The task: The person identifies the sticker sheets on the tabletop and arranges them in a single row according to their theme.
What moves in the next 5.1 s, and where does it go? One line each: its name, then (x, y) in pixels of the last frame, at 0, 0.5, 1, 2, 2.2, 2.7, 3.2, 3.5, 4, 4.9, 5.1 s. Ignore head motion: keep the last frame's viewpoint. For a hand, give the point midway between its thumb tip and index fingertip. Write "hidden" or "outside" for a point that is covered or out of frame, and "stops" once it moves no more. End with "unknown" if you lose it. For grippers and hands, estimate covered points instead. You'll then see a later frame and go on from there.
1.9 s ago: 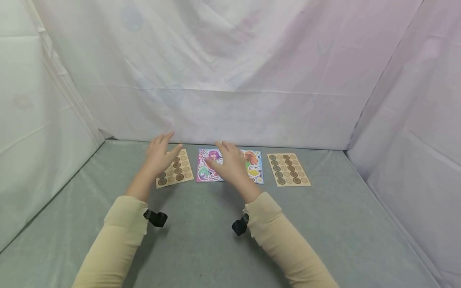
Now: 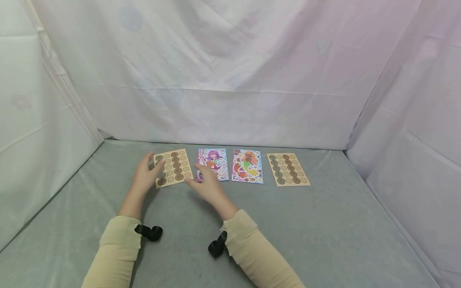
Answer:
left hand: (155, 155) (156, 156) (155, 158) (155, 160) (155, 160) (150, 161) (146, 160) (147, 161) (147, 162) (149, 159) (150, 159)

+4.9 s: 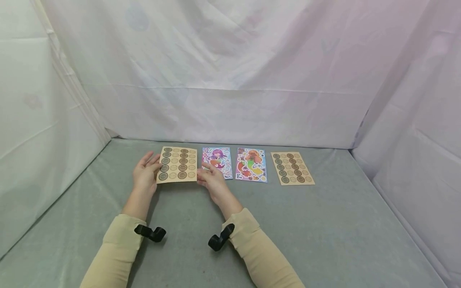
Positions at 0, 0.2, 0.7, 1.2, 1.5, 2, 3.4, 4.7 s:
tan sheet of round stickers: (178, 165) (178, 165) (178, 167) (178, 169) (178, 169) (179, 173) (178, 189) (173, 202)
left hand: (155, 158) (155, 157) (155, 159) (156, 161) (156, 161) (158, 164) (158, 180) (153, 194)
right hand: (199, 167) (199, 167) (198, 166) (198, 168) (199, 169) (199, 172) (199, 188) (193, 202)

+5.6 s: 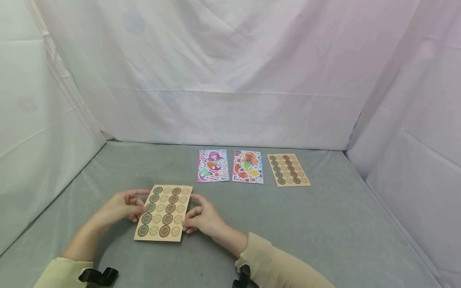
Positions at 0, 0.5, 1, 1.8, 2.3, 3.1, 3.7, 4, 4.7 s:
left hand: (146, 202) (146, 203) (146, 206) (146, 207) (147, 206) (148, 203) (148, 194) (150, 189) (155, 174)
right hand: (185, 210) (183, 211) (182, 213) (182, 214) (182, 214) (181, 211) (182, 207) (184, 205) (190, 195)

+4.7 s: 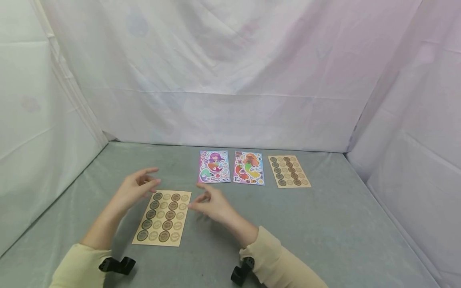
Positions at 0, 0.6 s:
left hand: (157, 175) (167, 166)
right hand: (192, 195) (203, 186)

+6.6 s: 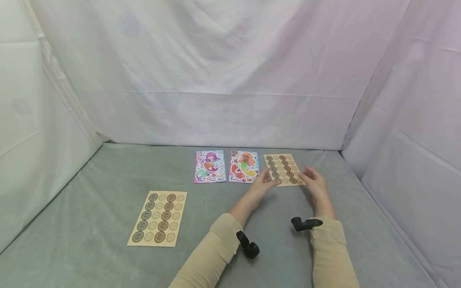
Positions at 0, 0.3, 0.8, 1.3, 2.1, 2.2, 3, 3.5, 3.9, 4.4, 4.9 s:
left hand: (276, 175) (275, 175) (275, 175) (275, 174) (275, 177) (274, 176) (271, 177) (268, 177) (268, 174) (269, 172) (268, 165)

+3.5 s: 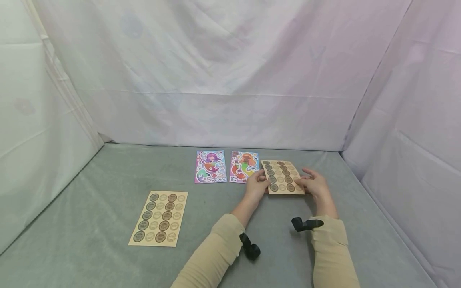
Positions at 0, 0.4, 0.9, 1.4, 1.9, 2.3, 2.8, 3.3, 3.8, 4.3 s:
tan sheet of round stickers: (282, 177) (282, 175) (284, 172) (283, 167) (284, 164) (284, 159) (282, 157) (278, 156) (269, 159) (261, 161)
left hand: (269, 177) (269, 175) (270, 172) (268, 166) (267, 161) (265, 157) (263, 154) (257, 154) (249, 154) (241, 155)
right hand: (302, 175) (301, 173) (302, 169) (302, 165) (303, 161) (303, 157) (301, 154) (297, 153) (290, 154) (283, 155)

